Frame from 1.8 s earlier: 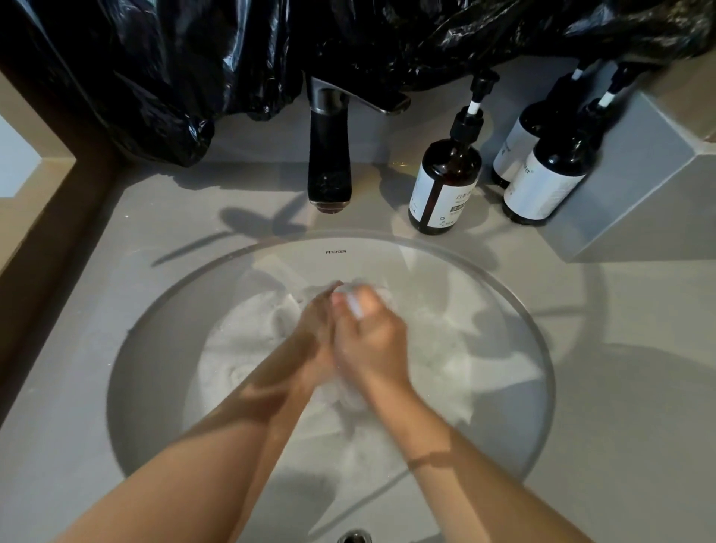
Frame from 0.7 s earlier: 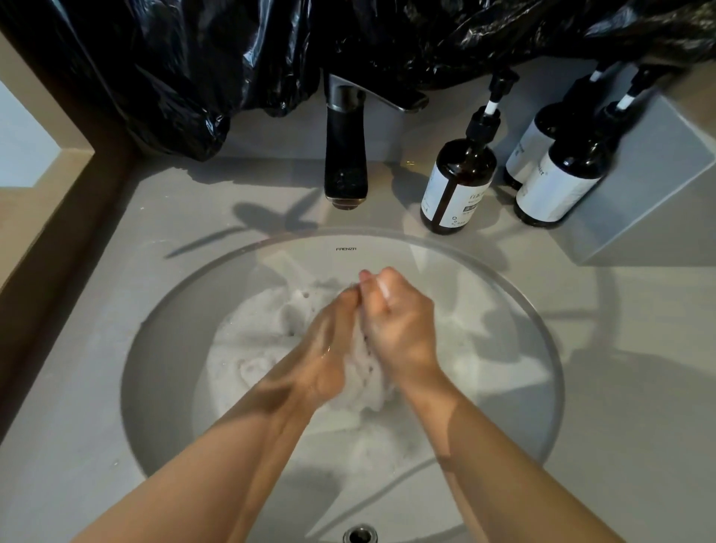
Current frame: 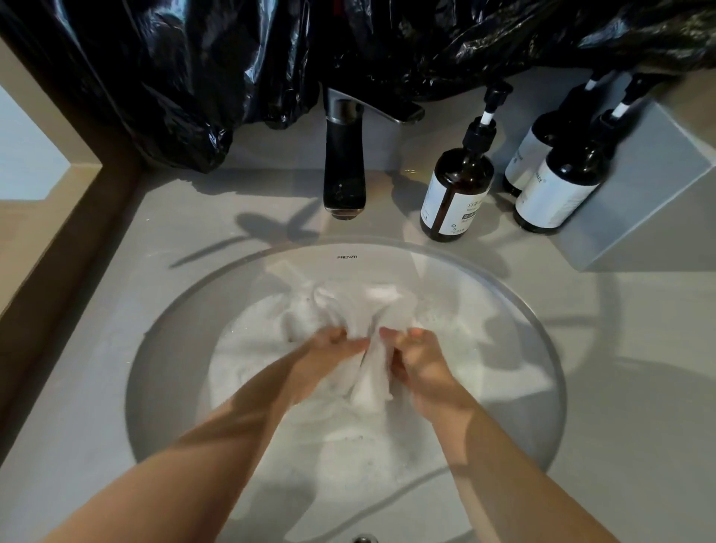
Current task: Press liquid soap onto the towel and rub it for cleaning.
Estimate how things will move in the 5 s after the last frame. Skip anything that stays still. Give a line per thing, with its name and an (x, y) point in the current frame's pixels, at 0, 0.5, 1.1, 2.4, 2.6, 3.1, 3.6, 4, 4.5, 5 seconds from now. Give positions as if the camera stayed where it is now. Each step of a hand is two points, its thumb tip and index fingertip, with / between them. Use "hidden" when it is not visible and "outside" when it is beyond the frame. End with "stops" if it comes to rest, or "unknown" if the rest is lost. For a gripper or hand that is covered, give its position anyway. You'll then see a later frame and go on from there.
white towel: (367, 364) (340, 348) (355, 375) (368, 358) (368, 360) (355, 390) (393, 406) (374, 372) (373, 351) (359, 338)
left hand: (369, 333)/(372, 339) (330, 276)/(358, 301) (356, 274)/(385, 281) (357, 326)/(326, 301) (355, 348)/(335, 315) (370, 291)/(411, 307) (392, 308)/(415, 328) (366, 380)/(366, 370) (356, 329)/(348, 283) (344, 359)/(334, 342)
right hand: (371, 327)/(376, 336) (324, 309)/(347, 309) (362, 281)/(373, 299) (394, 328)/(410, 303) (383, 351)/(383, 314) (342, 295)/(350, 312) (390, 281)/(399, 295) (390, 339)/(418, 351) (426, 300)/(457, 288) (361, 381)/(366, 333)

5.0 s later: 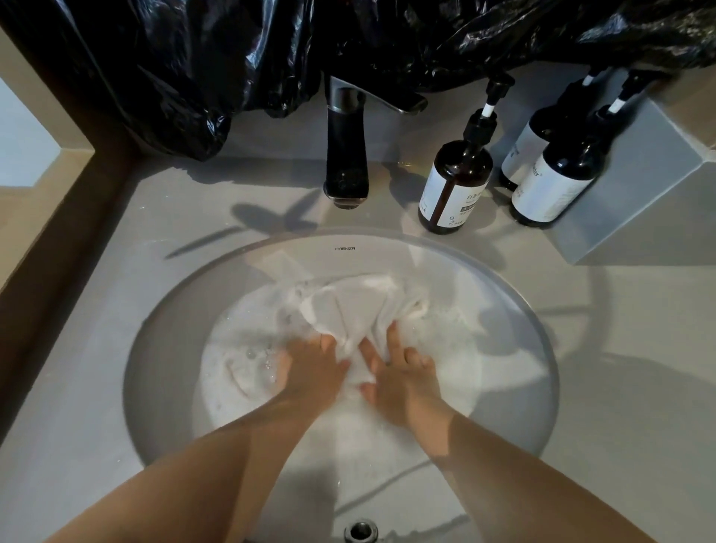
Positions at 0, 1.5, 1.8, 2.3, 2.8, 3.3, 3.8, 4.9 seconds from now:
white towel: (356, 330) (353, 342) (353, 349) (364, 383) (356, 377) (359, 367) (358, 384) (364, 371)
left hand: (341, 351)/(330, 335) (336, 335)/(341, 326) (335, 297)/(342, 309) (357, 329)/(356, 301) (345, 308)/(336, 303) (346, 279)/(329, 301) (333, 322)/(338, 303) (354, 315)/(350, 324)
right hand: (358, 372)/(362, 325) (360, 367)/(351, 338) (362, 317)/(372, 319) (372, 334)/(374, 309) (379, 324)/(396, 291) (422, 279)/(420, 290) (376, 350)/(369, 354) (387, 314)/(379, 313)

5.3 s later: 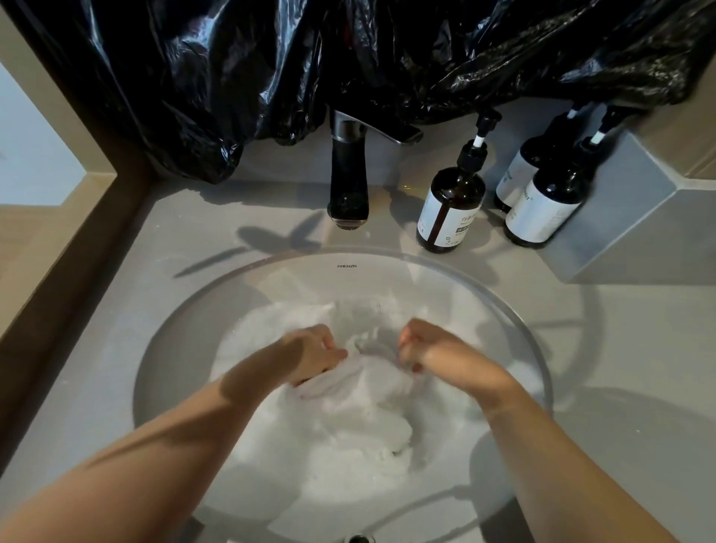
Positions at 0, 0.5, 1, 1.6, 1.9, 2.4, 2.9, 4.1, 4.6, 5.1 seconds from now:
white towel: (364, 394) (372, 395) (374, 348) (381, 350) (381, 341) (369, 375) (374, 268) (384, 349) (462, 209) (353, 365)
left hand: (343, 344)/(332, 349) (357, 349)/(350, 336) (333, 310)/(327, 308) (338, 311)/(322, 313) (330, 335)/(334, 267) (328, 333)/(308, 320) (331, 86)/(337, 68) (372, 232)/(365, 155) (421, 327)/(405, 306) (421, 286)/(431, 224)
right hand: (393, 352)/(400, 351) (383, 362)/(383, 345) (438, 300)/(432, 294) (470, 289)/(460, 290) (499, 246)/(498, 241) (433, 375)/(433, 353) (524, 131)/(554, 131) (400, 194)/(423, 198) outside (393, 362)/(423, 250)

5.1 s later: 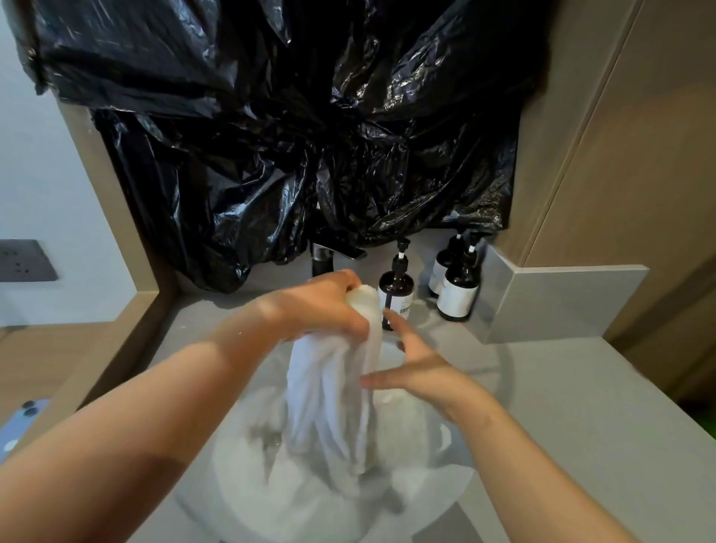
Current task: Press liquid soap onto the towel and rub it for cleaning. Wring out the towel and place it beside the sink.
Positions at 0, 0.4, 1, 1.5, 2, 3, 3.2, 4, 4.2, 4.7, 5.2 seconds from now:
white towel: (332, 386) (367, 387) (342, 336) (344, 442) (351, 357) (344, 447) (345, 447) (338, 365) (343, 332) (326, 357) (328, 370)
left hand: (367, 330)/(370, 299) (371, 381)/(363, 341) (357, 250)/(361, 208) (344, 434)/(338, 410) (344, 288)/(348, 261) (322, 464)/(338, 431) (330, 455)/(332, 424) (355, 406)/(343, 332) (379, 405)/(333, 329) (325, 351)/(317, 308) (337, 330)/(335, 303)
right hand: (357, 384)/(371, 318) (368, 328)/(368, 306) (370, 315)/(384, 262) (356, 451)/(371, 425) (351, 299)/(357, 255) (355, 484)/(358, 443) (362, 474)/(357, 442) (322, 303)/(344, 274) (329, 254)/(362, 239) (416, 358)/(426, 348) (311, 381)/(329, 332)

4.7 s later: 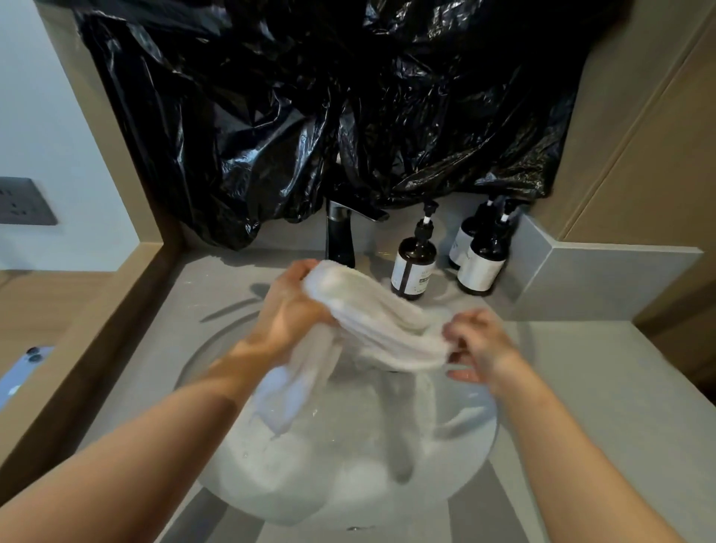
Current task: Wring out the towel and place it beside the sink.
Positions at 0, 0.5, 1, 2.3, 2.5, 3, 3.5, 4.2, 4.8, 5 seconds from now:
white towel: (341, 325) (344, 338) (375, 338) (361, 367) (357, 367) (358, 370) (353, 350) (359, 357) (349, 354) (354, 344)
left hand: (342, 319)/(334, 272) (356, 298)/(354, 267) (374, 331)/(371, 318) (349, 363)/(343, 376) (332, 352)/(339, 357) (324, 335)/(358, 388) (348, 353)/(365, 362) (353, 311)/(343, 313) (332, 316)/(323, 295) (308, 306)/(332, 337)
right hand: (437, 332)/(448, 322) (325, 350)/(345, 298) (373, 315)/(377, 311) (436, 310)/(398, 297) (436, 305)/(390, 289) (392, 305)/(396, 305) (372, 300)/(378, 300) (379, 348)/(358, 350) (372, 319)/(356, 334) (383, 293)/(398, 305)

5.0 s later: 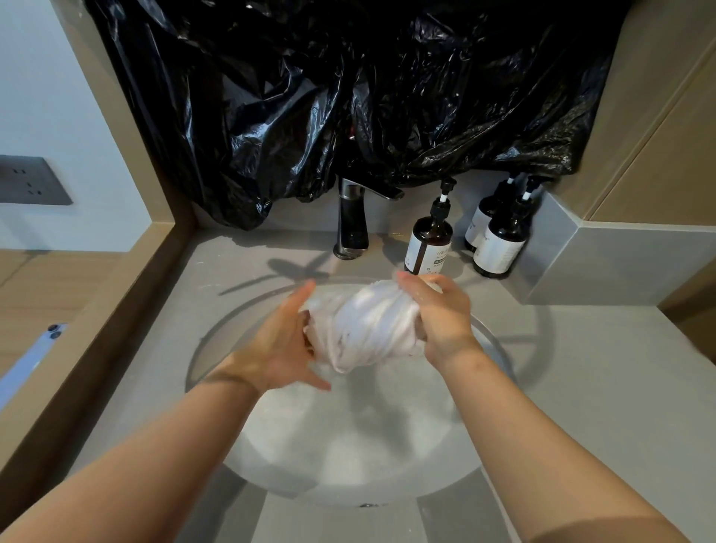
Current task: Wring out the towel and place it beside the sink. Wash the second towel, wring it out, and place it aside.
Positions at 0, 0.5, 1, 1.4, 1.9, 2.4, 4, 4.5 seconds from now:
white towel: (367, 325) (365, 317) (375, 343) (417, 331) (507, 324) (537, 331) stops
white towel: hidden hidden (295, 349) (295, 349) (295, 349) (295, 349) (342, 384) (349, 382)
left hand: (320, 287)/(344, 318) (335, 292)/(334, 282) (368, 297)/(369, 299) (406, 286)/(395, 281) (492, 302)/(496, 283) (433, 315)/(437, 285) (356, 405)/(343, 353) (345, 356)/(336, 350)
right hand: (397, 274)/(412, 286) (386, 275)/(401, 284) (404, 327)/(376, 328) (441, 297)/(452, 307) (548, 308)/(562, 292) (468, 312)/(463, 296) (347, 407)/(369, 362) (362, 356)/(366, 360)

